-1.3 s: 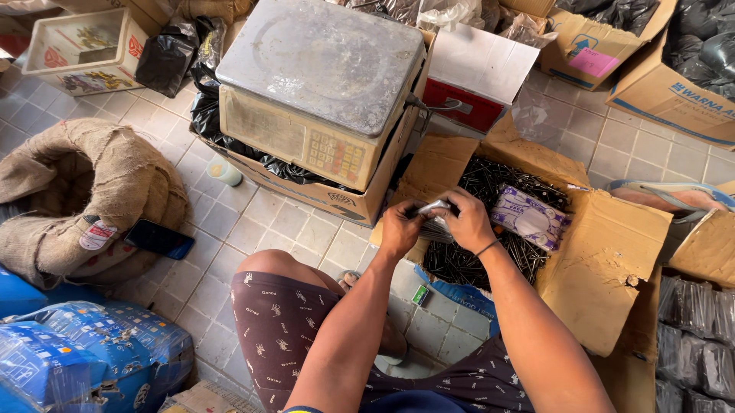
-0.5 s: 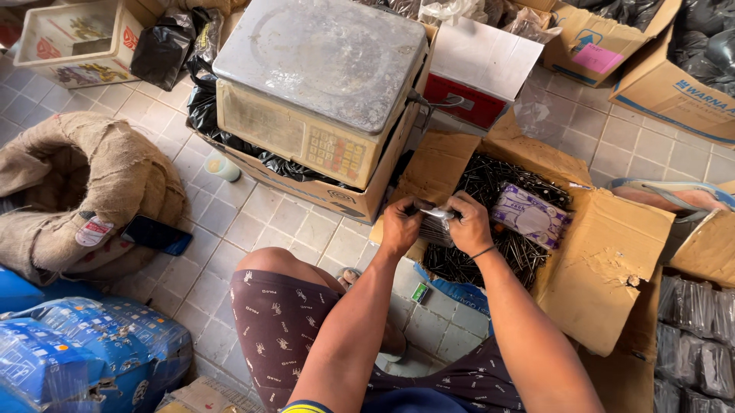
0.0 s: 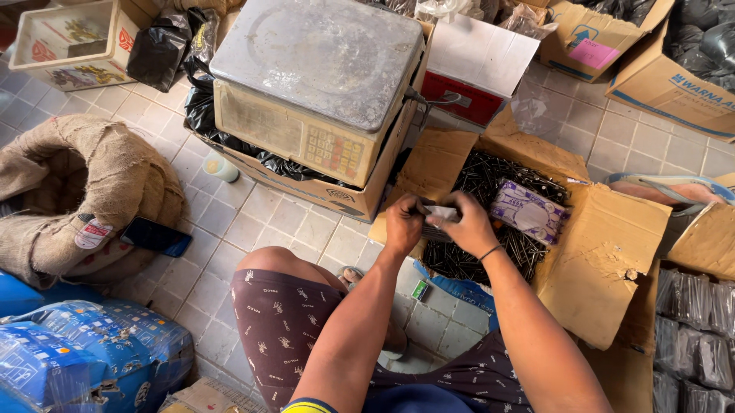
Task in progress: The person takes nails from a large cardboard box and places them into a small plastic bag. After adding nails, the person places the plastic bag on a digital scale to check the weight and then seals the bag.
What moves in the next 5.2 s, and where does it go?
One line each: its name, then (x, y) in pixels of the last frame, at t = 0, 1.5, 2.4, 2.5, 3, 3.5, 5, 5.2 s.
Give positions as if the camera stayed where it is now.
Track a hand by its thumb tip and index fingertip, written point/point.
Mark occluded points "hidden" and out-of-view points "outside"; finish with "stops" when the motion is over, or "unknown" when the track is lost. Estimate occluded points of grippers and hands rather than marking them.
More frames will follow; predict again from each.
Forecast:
left hand: (429, 209)/(430, 216) (440, 228)/(441, 210) (436, 212)/(442, 211) (437, 212)/(444, 213) (437, 217)/(440, 209) (423, 224)/(425, 224) (435, 224)/(438, 218) (430, 222)/(438, 218)
right hand: (424, 225)/(439, 208) (444, 210)/(435, 211) (439, 210)/(439, 207) (436, 213)/(439, 208) (441, 213)/(437, 206) (447, 219)/(440, 218) (437, 221)/(442, 225) (437, 219)/(440, 224)

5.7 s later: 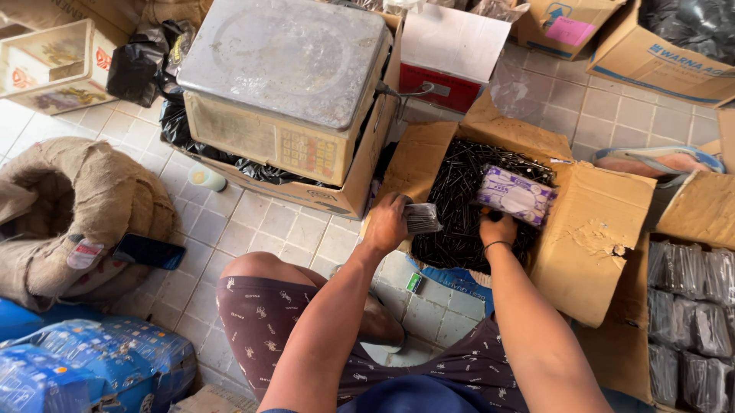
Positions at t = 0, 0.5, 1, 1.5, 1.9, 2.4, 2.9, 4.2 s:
metal stapler with orange tip: (493, 213) (486, 211) (477, 208) (473, 206) (478, 206) (453, 198) (443, 200) (434, 203)
right hand: (477, 212)/(492, 212) (475, 209)/(495, 213) (473, 222)/(479, 219) (471, 227)/(477, 201) (466, 213)/(479, 194) (448, 193)/(452, 196) (431, 208)/(439, 199) (416, 217)/(427, 212)

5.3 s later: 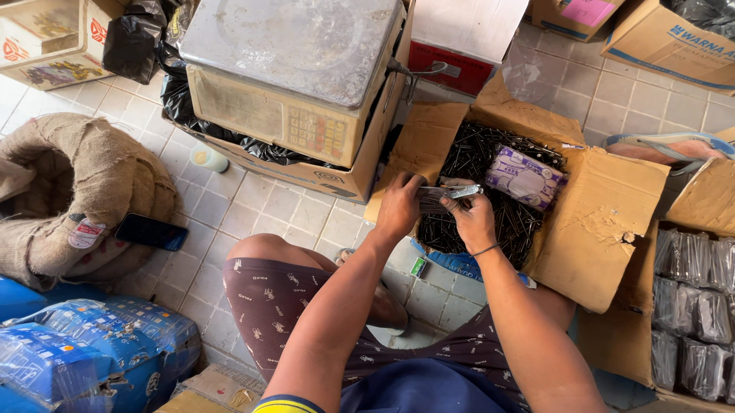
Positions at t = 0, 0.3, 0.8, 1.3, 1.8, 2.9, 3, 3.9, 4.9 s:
metal stapler with orange tip: (462, 192) (461, 193) (452, 185) (449, 189) (446, 190) (445, 188) (444, 187) (462, 183) (436, 186)
right hand: (440, 199)/(447, 185) (442, 199)/(447, 184) (434, 201)/(442, 183) (437, 205)/(440, 186) (432, 201)/(435, 187) (427, 203)/(435, 188) (427, 201)/(434, 186) (443, 187)/(447, 172) (425, 200)/(430, 184)

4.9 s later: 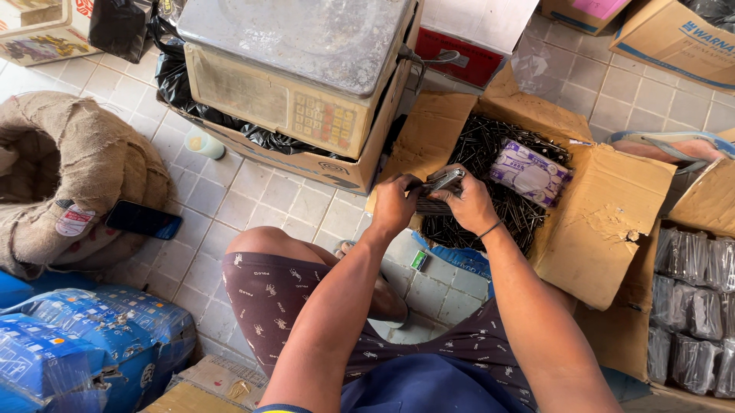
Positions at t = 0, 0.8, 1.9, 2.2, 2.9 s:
metal stapler with orange tip: (443, 180) (441, 179) (437, 176) (496, 167) (480, 195)
right hand: (431, 194)/(436, 178) (428, 192)/(434, 189) (422, 189)/(429, 180) (493, 159)/(497, 159) (438, 177)/(443, 180)

